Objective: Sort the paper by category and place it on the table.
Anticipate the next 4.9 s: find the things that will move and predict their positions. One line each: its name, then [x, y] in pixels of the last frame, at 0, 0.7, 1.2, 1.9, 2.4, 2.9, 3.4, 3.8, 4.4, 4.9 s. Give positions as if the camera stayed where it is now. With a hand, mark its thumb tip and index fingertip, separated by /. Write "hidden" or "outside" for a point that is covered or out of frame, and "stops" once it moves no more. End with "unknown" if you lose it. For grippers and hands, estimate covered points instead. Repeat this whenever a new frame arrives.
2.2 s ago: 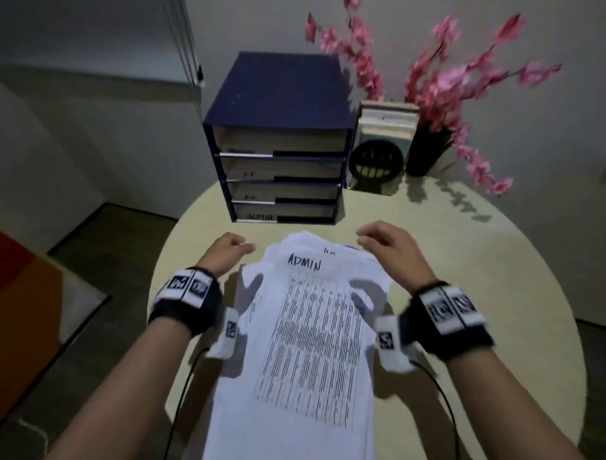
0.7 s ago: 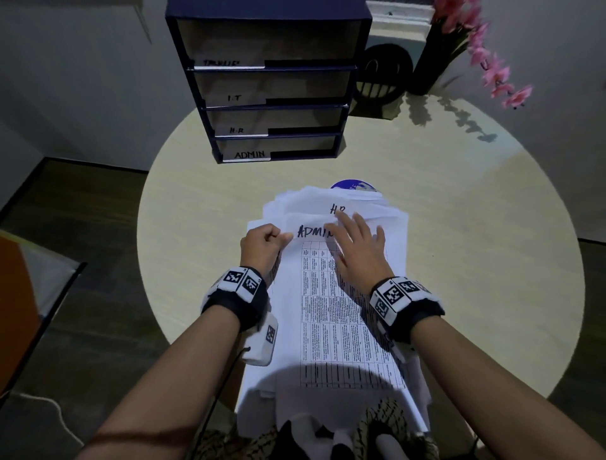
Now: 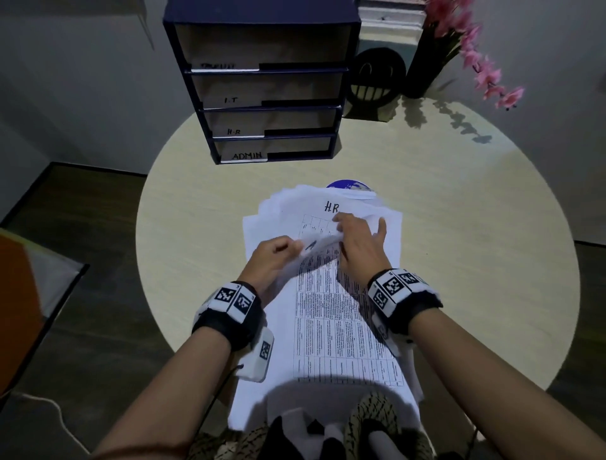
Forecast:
printed sheet headed ADMIN: [329, 327] [367, 188] [494, 172] [403, 188] stops
printed sheets headed H.R.: [331, 216] [331, 216] [331, 216] [311, 296] [302, 310] [300, 311] [300, 319] [301, 327] stops
loose stack of mixed printed papers: [324, 308] [324, 308] [320, 300] [304, 309] [304, 317] stops
left hand: [308, 244]/[299, 256] [316, 144]/[316, 140] [341, 232]/[317, 202] [293, 233]/[302, 203] [262, 225]/[240, 234] [224, 234]/[212, 232] [231, 240]/[239, 234] [232, 245]/[238, 243] [219, 233]/[240, 239] [233, 224]/[258, 259]
right hand: [350, 251]/[334, 218] [421, 223]/[412, 222] [552, 213]/[540, 215] [325, 221]/[327, 190] [314, 233]/[294, 203] [302, 257]/[280, 235] [299, 258]/[292, 250] [317, 281]/[294, 270] [313, 293]/[293, 274] [305, 283]/[287, 276]

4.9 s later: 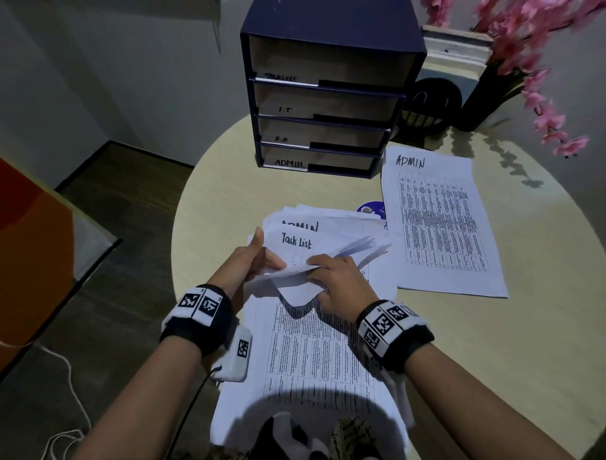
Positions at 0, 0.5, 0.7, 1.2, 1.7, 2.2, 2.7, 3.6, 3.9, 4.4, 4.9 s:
printed sheets headed ADMIN: hidden [325, 232] [325, 232] [325, 232] [326, 239] [314, 247] [323, 263] [378, 99] [446, 52] [465, 198] [433, 227]
printed sheets headed H.R.: [316, 341] [315, 336] [316, 336] [315, 339] [316, 338] [315, 335] [315, 336] [323, 338] [329, 326] stops
left hand: [269, 227]/[284, 265] [291, 252]/[288, 241] [292, 247]/[289, 254] [266, 239]/[276, 245] [293, 235]/[291, 214] [279, 246]/[279, 253] [276, 217]/[267, 244] [309, 50]/[324, 39] [336, 4]/outside [359, 212]/[354, 212] [325, 253]/[345, 225]
right hand: [325, 298]/[309, 287] [323, 292]/[319, 276] [324, 297]/[316, 279] [327, 318]/[315, 299] [326, 296]/[316, 284] [327, 288]/[314, 280] [335, 301]/[322, 287] [326, 261]/[315, 253] [441, 181]/[481, 178] [514, 237]/[510, 236] [493, 253]/[504, 244]

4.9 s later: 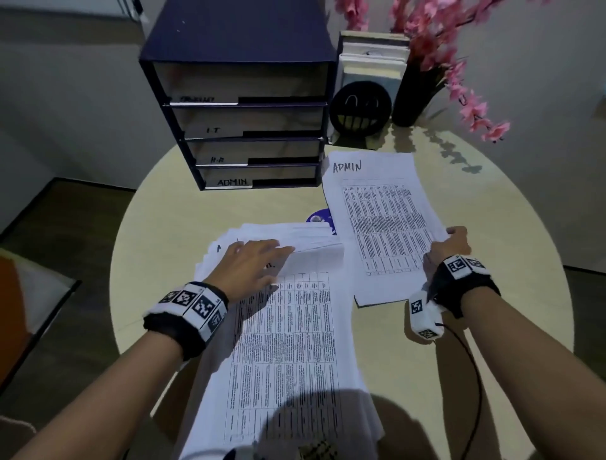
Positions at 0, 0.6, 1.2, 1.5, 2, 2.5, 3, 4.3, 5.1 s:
printed sheets headed H.R.: [284, 346] [284, 349] [280, 353] [282, 352] [281, 354] [278, 354] [278, 354] [258, 189] [372, 174]
printed sheets headed I.T.: hidden hidden hidden [274, 263] hidden hidden hidden [289, 355] [289, 355]
left hand: [274, 273]/[290, 240] [271, 275]/[271, 266] [236, 252]/[243, 259] [214, 238]/[238, 244] [240, 266]/[244, 281] [228, 251]/[226, 257] [255, 286]/[250, 254] [199, 97]/[218, 101] unknown
right hand: [441, 244]/[450, 233] [297, 273]/[289, 267] [306, 307]/[299, 294] [303, 310]/[289, 293] [299, 320]/[288, 300] [289, 308]/[280, 300] [292, 317]/[281, 303] [289, 107]/[295, 107] unknown

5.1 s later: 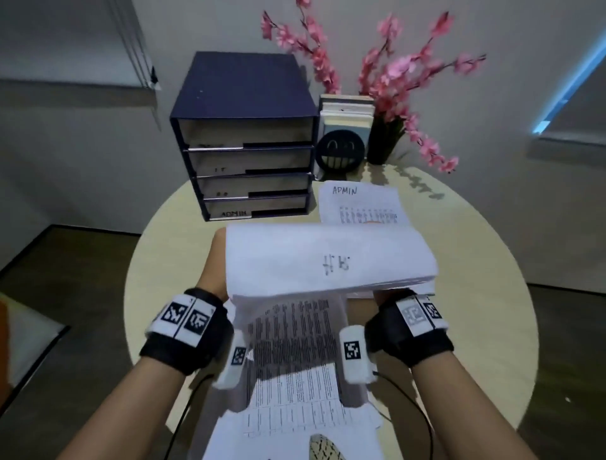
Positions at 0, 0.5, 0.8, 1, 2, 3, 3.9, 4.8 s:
printed sheets headed H.R.: [352, 193] [400, 186] [420, 234] [452, 248] [444, 225] stops
printed sheets headed I.T.: [298, 389] [298, 389] [298, 389] [298, 389] [298, 389] [286, 361] [286, 366] [390, 269]

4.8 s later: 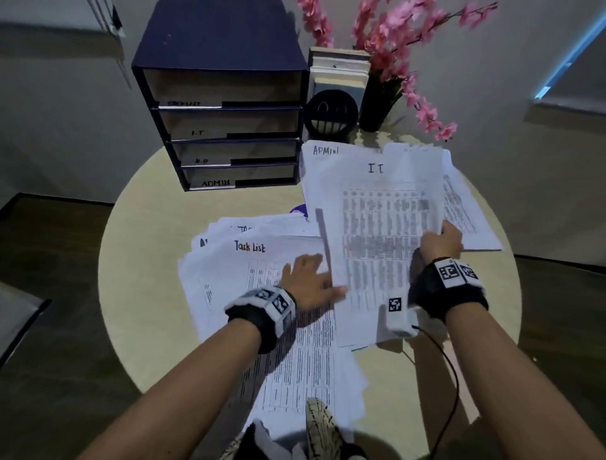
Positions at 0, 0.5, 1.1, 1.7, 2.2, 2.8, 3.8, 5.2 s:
printed sheets headed I.T.: [381, 242] [374, 314] [380, 302] stops
printed sheets headed Task List: [275, 327] [260, 343] [251, 344] [257, 343] [251, 346] [279, 200] [459, 247] [367, 139]
single printed sheet headed I.T.: hidden hidden hidden hidden hidden hidden [552, 325] [418, 204]
loose stack of mixed printed papers: [273, 327] [253, 338] [225, 295] stops
left hand: [348, 289]/[329, 290] [301, 281]/[293, 264] [222, 263]/[219, 267] [196, 251]/[190, 267] [236, 295]/[239, 272] [218, 173]/[224, 180] [379, 259]/[371, 244] [282, 192]/[288, 183]
right hand: [434, 237]/[426, 229] [423, 296]/[431, 282] [265, 262]/[255, 256] [259, 280]/[244, 264] [267, 266]/[249, 245] [350, 207]/[351, 210] [488, 284]/[502, 298] [411, 234]/[408, 208]

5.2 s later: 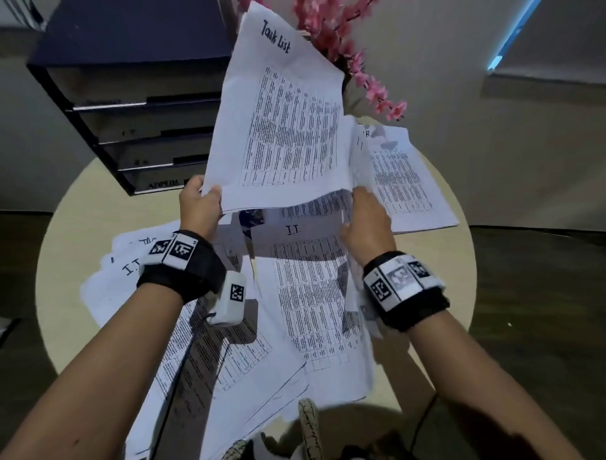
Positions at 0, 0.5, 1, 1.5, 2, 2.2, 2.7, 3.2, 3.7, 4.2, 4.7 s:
printed sheets headed I.T.: [308, 299] hidden hidden hidden hidden hidden [315, 283] [331, 104] [325, 171] [327, 248] [325, 248]
printed sheets headed Task List: [284, 128] [283, 117] [336, 170] [424, 206] [426, 240] [419, 238] [426, 236] stops
single printed sheet headed I.T.: [358, 190] [320, 287] [315, 304] [323, 294] [314, 282] [317, 268] [314, 280] [332, 106] [326, 172] [328, 249] [325, 248]
loose stack of mixed printed papers: [199, 337] [199, 337] [199, 337] [199, 337] [199, 337] [199, 337] [199, 337] [199, 337] [199, 337] [199, 337] [145, 336]
left hand: [219, 190]/[223, 180] [219, 189]/[222, 180] [289, 224]/[289, 213] [307, 236]/[287, 223] [270, 236]/[261, 234] [271, 226]/[265, 224] [279, 248]/[262, 223] [255, 98]/[255, 63] [276, 165]/[269, 162] [246, 230]/[236, 214] [174, 275]/[177, 245]
right hand: [352, 222]/[349, 195] [279, 305]/[274, 284] [362, 201]/[345, 206] [437, 262]/[444, 266] [435, 293]/[445, 299] [446, 291]/[480, 296] [352, 263]/[368, 252] [402, 134]/[395, 125] [385, 173]/[388, 170] [372, 230]/[381, 213] [209, 251]/[192, 228]

